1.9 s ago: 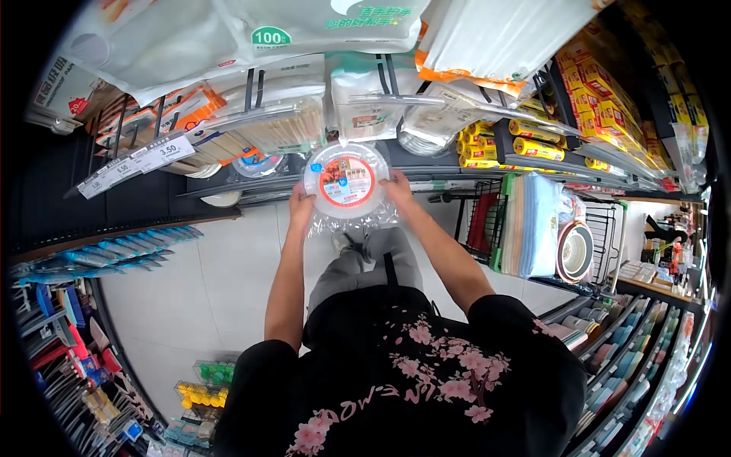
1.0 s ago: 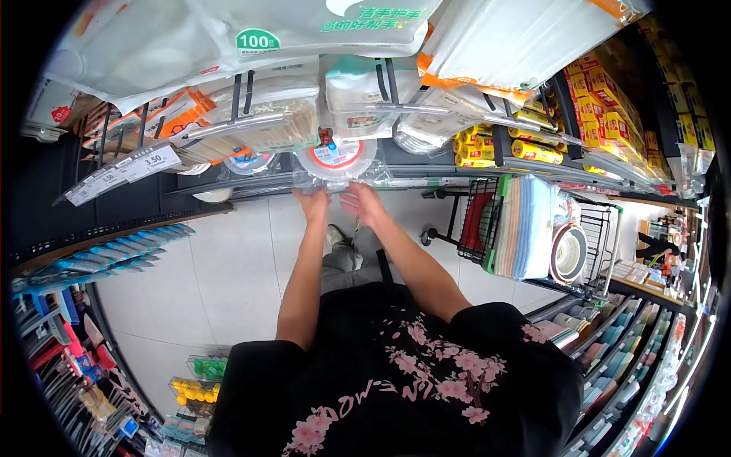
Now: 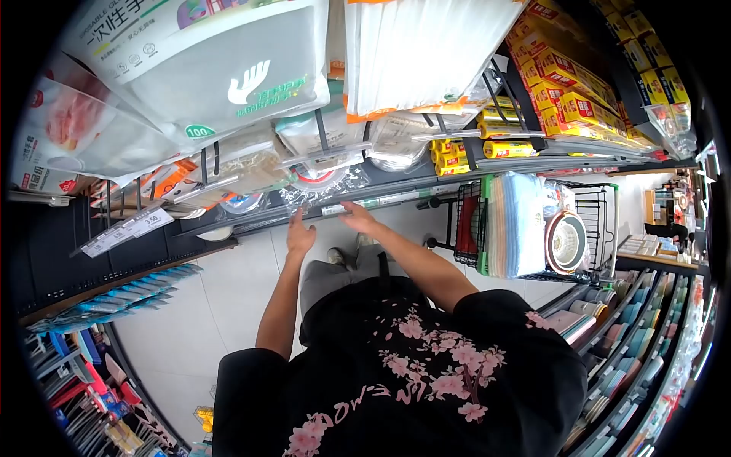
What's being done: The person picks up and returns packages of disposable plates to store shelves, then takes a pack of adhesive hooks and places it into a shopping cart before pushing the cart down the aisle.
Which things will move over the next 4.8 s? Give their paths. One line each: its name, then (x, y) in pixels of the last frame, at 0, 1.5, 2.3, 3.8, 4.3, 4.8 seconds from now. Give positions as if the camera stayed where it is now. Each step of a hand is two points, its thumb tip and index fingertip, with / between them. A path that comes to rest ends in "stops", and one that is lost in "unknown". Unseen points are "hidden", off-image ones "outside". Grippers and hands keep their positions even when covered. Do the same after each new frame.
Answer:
disposable plate pack with blue label: (240, 199) hidden (220, 273) (212, 289) (228, 280) (270, 332)
left hand: (315, 226)/(301, 204) (221, 212)/(231, 214) (206, 267)/(209, 252) (193, 280)/(204, 269) (234, 315)/(238, 292) (285, 360)/(283, 335)
right hand: (340, 216)/(344, 198) (260, 191)/(266, 185) (263, 283)/(265, 276) (273, 287)/(281, 265) (281, 322)/(283, 303) (302, 361)/(301, 340)

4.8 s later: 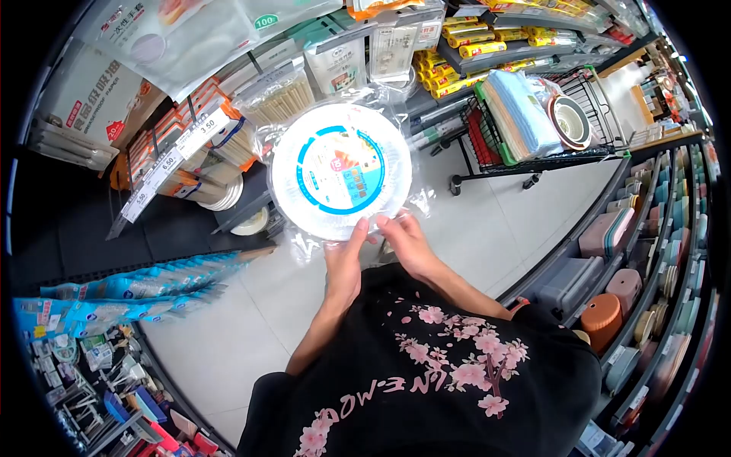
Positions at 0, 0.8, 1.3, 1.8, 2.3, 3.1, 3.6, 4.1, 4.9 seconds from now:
disposable plate pack with blue label: (342, 170) (416, 199) (427, 207) (432, 214) (437, 206) (438, 205) (435, 205) (435, 212) (439, 218)
left hand: (362, 224)/(352, 204) (368, 234)/(348, 190) (377, 251)/(359, 206) (415, 251)/(393, 206) (413, 241)/(396, 205) (418, 239)/(406, 200) (417, 241)/(400, 202) (416, 247)/(401, 208) (418, 254)/(407, 214)
right hand: (379, 220)/(372, 206) (470, 184)/(451, 177) (488, 188)/(492, 147) (479, 218)/(487, 150) (481, 209)/(496, 142) (477, 222)/(473, 181) (475, 222)/(470, 182) (476, 229)/(467, 199) (479, 233)/(472, 208)

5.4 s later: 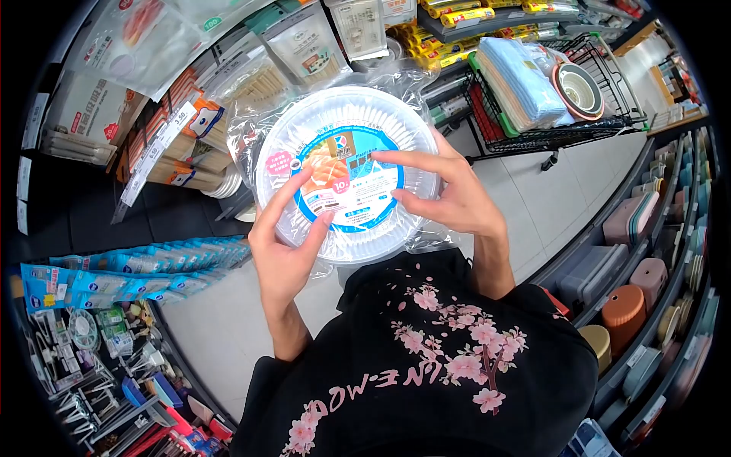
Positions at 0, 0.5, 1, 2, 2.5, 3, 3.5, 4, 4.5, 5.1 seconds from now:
disposable plate pack with blue label: (346, 176) (346, 178) (346, 179) (343, 179) (342, 179) (342, 178) (349, 176) (337, 204) (300, 205) (272, 173)
right hand: (405, 193)/(382, 158) (405, 197)/(382, 146) (406, 191)/(379, 160) (405, 185)/(376, 156) (405, 185)/(376, 156) (406, 183)/(376, 153) (402, 178)/(379, 133) (364, 194)/(344, 156) (309, 190)/(295, 167) (281, 166)/(279, 156)

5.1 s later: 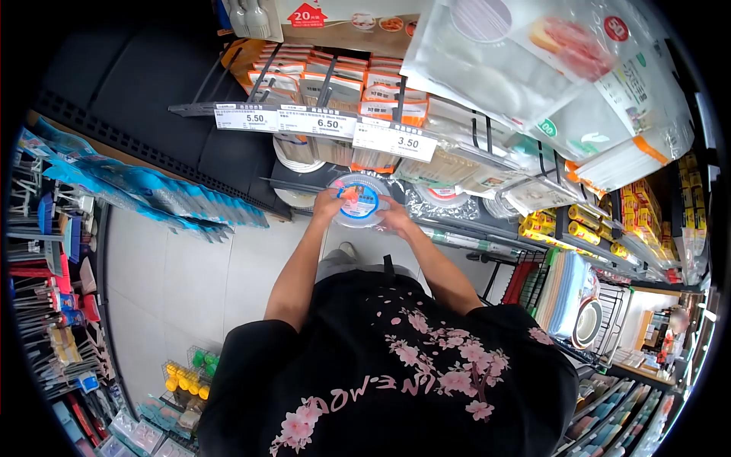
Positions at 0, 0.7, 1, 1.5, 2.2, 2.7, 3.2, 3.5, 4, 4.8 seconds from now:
disposable plate pack with blue label: (358, 200) (360, 184) (363, 176) (362, 173) (362, 173) (362, 173) (362, 173) (362, 173) (362, 173) hidden
left hand: (348, 201)/(342, 193) (346, 209)/(341, 194) (350, 201)/(337, 184) (359, 202)/(346, 185) (354, 238)/(351, 223) (363, 241)/(335, 197) (410, 319)/(346, 259) (421, 344)/(355, 303) unknown
right hand: (378, 212)/(379, 196) (373, 218)/(385, 206) (366, 216)/(382, 201) (362, 216)/(373, 193) (355, 215)/(361, 195) (360, 238)/(339, 191) (410, 319)/(357, 250) (424, 348)/(363, 297) (400, 392)/(324, 360) outside

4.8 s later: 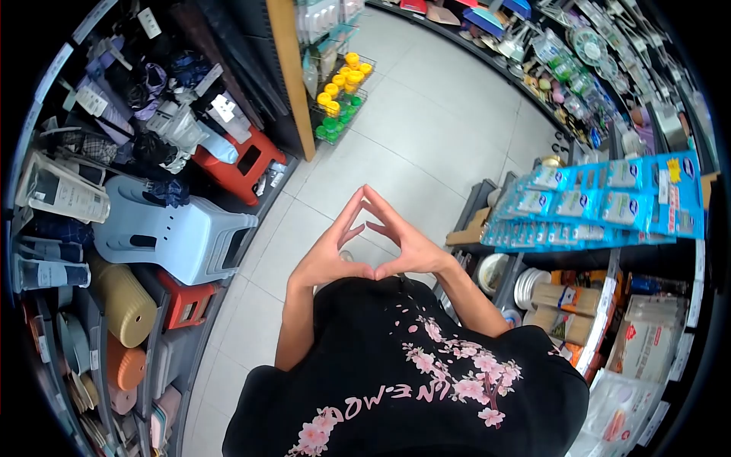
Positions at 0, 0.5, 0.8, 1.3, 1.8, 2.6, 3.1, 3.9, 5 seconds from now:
left hand: (378, 282)/(363, 193) (300, 262)/(272, 181) (305, 237)/(280, 169) (321, 174)/(290, 122) unknown
right hand: (378, 283)/(372, 189) (299, 259)/(279, 173) (302, 234)/(286, 160) unknown

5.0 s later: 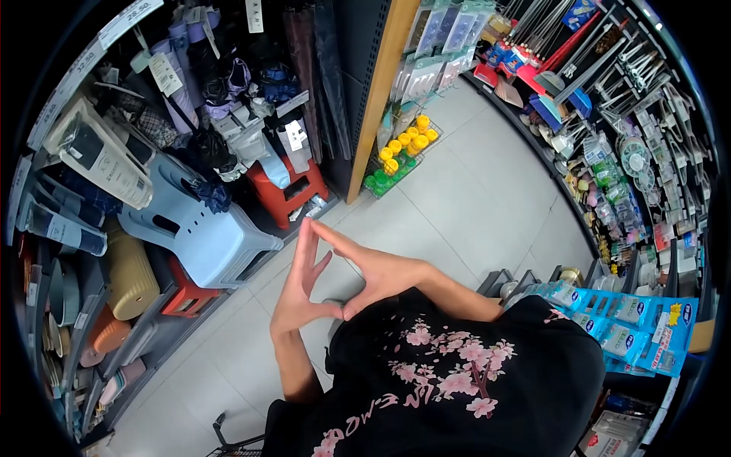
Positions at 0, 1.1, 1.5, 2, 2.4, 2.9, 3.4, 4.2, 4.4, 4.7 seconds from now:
pack of three pink-and-white adhesive hooks: (418, 78) (418, 78) (418, 78) (419, 83) (432, 90) (450, 91) (463, 94) (475, 93) stops
left hand: (346, 322)/(304, 221) (495, 150)/(465, 110) (440, 91)/(413, 77) (425, 82)/(412, 81) (435, 86)/(429, 90) (457, 87)/(453, 87) (471, 90)/(465, 90) (486, 89)/(478, 89) stops
right hand: (352, 321)/(320, 220) (479, 131)/(465, 100) (454, 85)/(449, 79) (440, 83)/(437, 75) (449, 83)/(450, 81) (470, 85)/(472, 85) (484, 83)/(479, 87) (497, 82)/(489, 86) (496, 83)/(488, 88) (492, 85)/(485, 90)

